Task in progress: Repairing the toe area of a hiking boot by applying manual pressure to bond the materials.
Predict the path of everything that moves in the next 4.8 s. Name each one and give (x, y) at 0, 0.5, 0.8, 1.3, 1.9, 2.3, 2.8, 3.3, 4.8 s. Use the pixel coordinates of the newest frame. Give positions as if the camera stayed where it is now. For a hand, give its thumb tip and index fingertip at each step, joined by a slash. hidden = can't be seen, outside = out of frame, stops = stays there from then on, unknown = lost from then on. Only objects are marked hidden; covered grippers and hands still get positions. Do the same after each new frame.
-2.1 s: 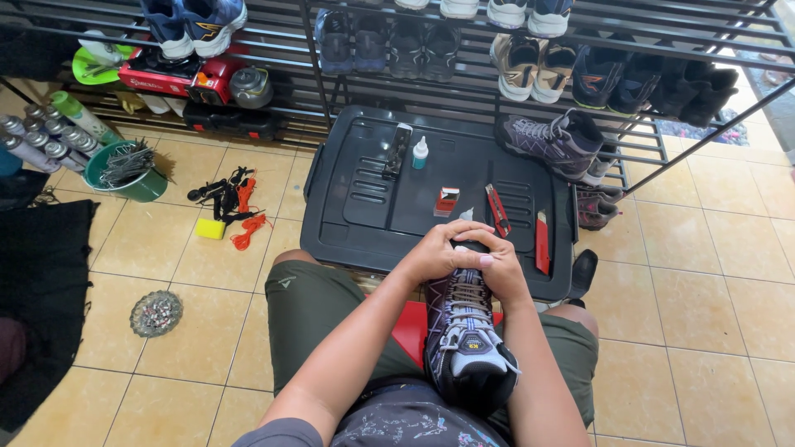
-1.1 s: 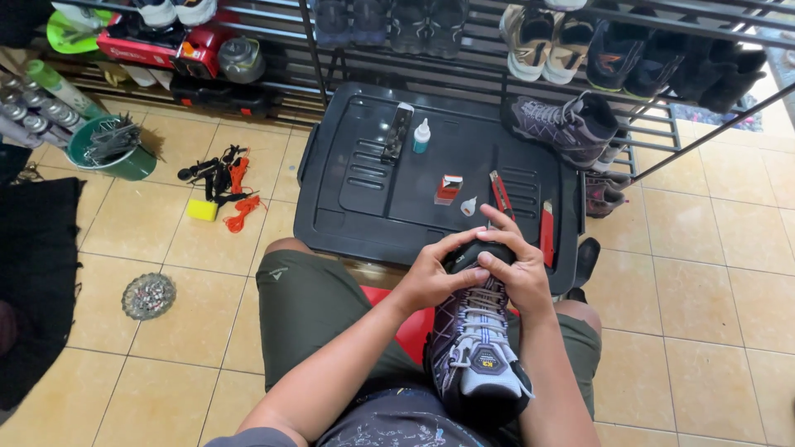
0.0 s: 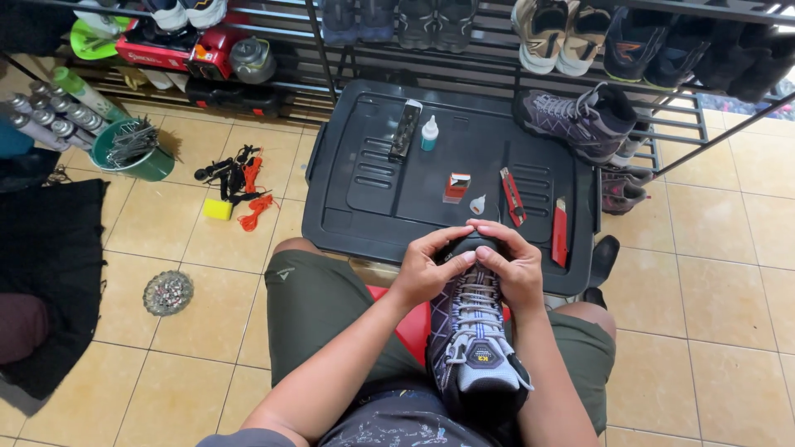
purple and grey hiking boot: (477, 332) (479, 324) (479, 327) (478, 329) (478, 329) (476, 328) (487, 323) (476, 291) (470, 292)
left hand: (474, 257)/(472, 228) (484, 244)/(481, 223) (479, 243)/(478, 225) (478, 244)/(475, 230) (477, 244)/(472, 230) (476, 244)/(471, 231) (499, 236)/(496, 217) (486, 231)/(486, 208) (476, 239)/(472, 219)
right hand: (476, 251)/(479, 231) (484, 244)/(488, 213) (481, 241)/(482, 220) (480, 242)/(481, 224) (480, 243)/(481, 224) (479, 244)/(480, 225) (501, 236)/(508, 211) (498, 234)/(506, 204) (486, 242)/(491, 211)

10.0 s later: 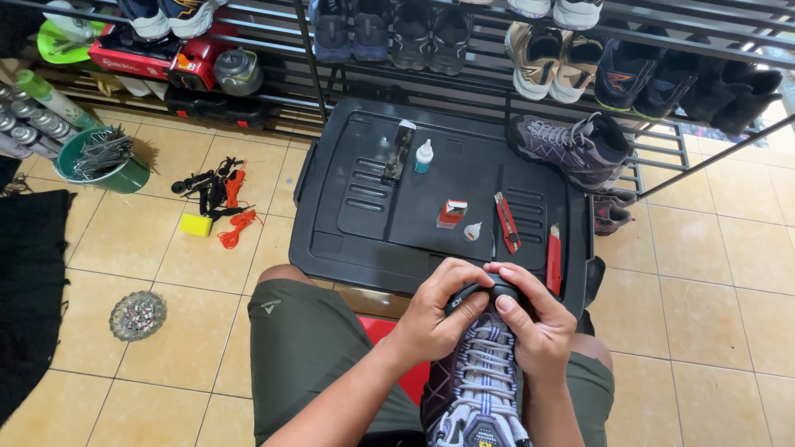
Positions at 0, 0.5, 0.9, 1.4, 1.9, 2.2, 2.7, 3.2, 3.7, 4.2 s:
left hand: (482, 295)/(490, 284) (479, 296)/(487, 276) (484, 297)/(486, 281) (479, 295)/(483, 279) (480, 295)/(481, 282) (479, 294)/(481, 281) (475, 306)/(470, 271) (483, 302)/(479, 277) (480, 302)/(475, 285) (482, 302)/(476, 287)
right hand: (502, 299)/(501, 272) (499, 299)/(498, 273) (496, 299)/(495, 273) (488, 299)/(500, 247) (484, 295)/(477, 269) (482, 295)/(478, 269) (494, 292)/(486, 275) (501, 293)/(493, 277) stops

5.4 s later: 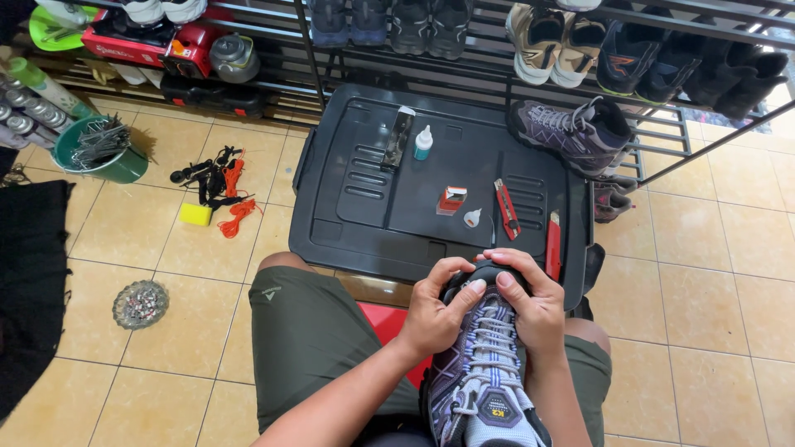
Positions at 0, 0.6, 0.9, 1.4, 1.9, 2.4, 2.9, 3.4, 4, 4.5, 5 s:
left hand: (481, 284)/(473, 269) (479, 286)/(473, 270) (479, 285)/(472, 269) (479, 285)/(472, 269) (480, 285)/(472, 269) (479, 284)/(470, 268) (479, 284)/(471, 266) (479, 281)/(479, 256) (459, 297)/(457, 270) (446, 286)/(443, 265) (438, 285)/(438, 267)
right hand: (500, 274)/(491, 259) (499, 274)/(490, 259) (499, 274)/(490, 259) (497, 274)/(488, 259) (497, 273)/(488, 258) (497, 273)/(488, 258) (496, 272)/(487, 257) (499, 271)/(491, 256) (489, 267)/(480, 253) (471, 259)/(462, 249) (467, 259)/(461, 249)

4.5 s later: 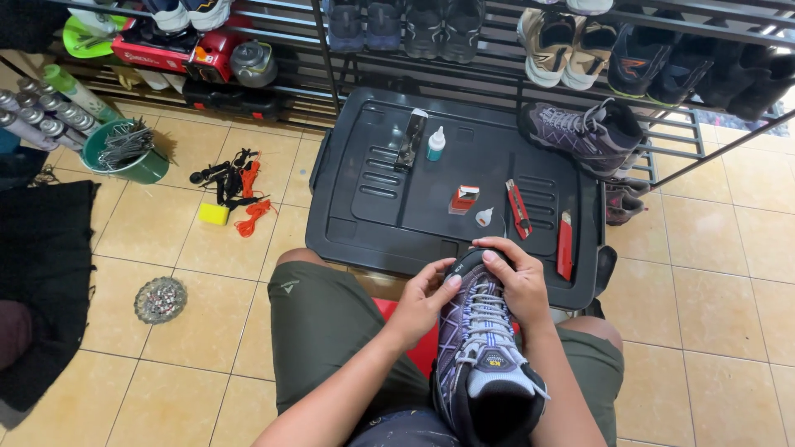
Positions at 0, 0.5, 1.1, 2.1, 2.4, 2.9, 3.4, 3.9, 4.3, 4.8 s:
purple and grey hiking boot: (484, 343) (482, 347) (485, 344) (501, 353) (501, 349) (490, 348) (492, 355) stops
left hand: (460, 279)/(458, 260) (452, 279)/(452, 262) (460, 271)/(453, 240) (493, 276)/(484, 258) (463, 257)/(478, 257) (480, 263)/(491, 275) (476, 270)/(492, 260) (480, 270)/(496, 261) (480, 267)/(489, 275) (479, 265)/(486, 278)
right hand: (485, 253)/(477, 243) (481, 253)/(475, 243) (491, 255)/(484, 243) (510, 266)/(505, 250) (514, 268)/(508, 253) (505, 270)/(498, 255) stops

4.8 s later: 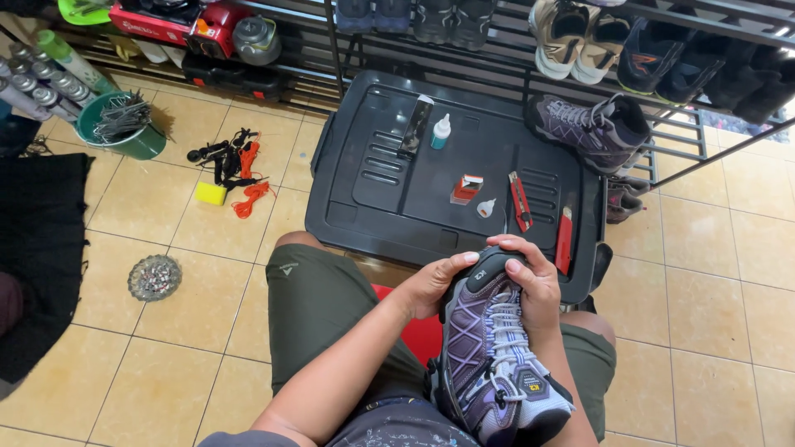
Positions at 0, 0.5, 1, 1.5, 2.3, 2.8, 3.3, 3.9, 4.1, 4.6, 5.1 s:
left hand: (484, 255)/(489, 269) (477, 275)/(480, 264) (503, 320)/(503, 321) (513, 311)/(498, 311) (499, 272)/(488, 253) (471, 265)/(459, 253) (464, 260)/(457, 234) (478, 259)/(470, 238) stops
right hand: (509, 262)/(500, 246) (501, 255)/(490, 239) (504, 256)/(496, 241) (504, 256)/(496, 239) (507, 259)/(499, 244) (478, 254)/(470, 238) (482, 253)/(475, 239) (482, 254)/(474, 239) (483, 255)/(475, 241) (481, 253)/(474, 240) (480, 250)/(473, 232)

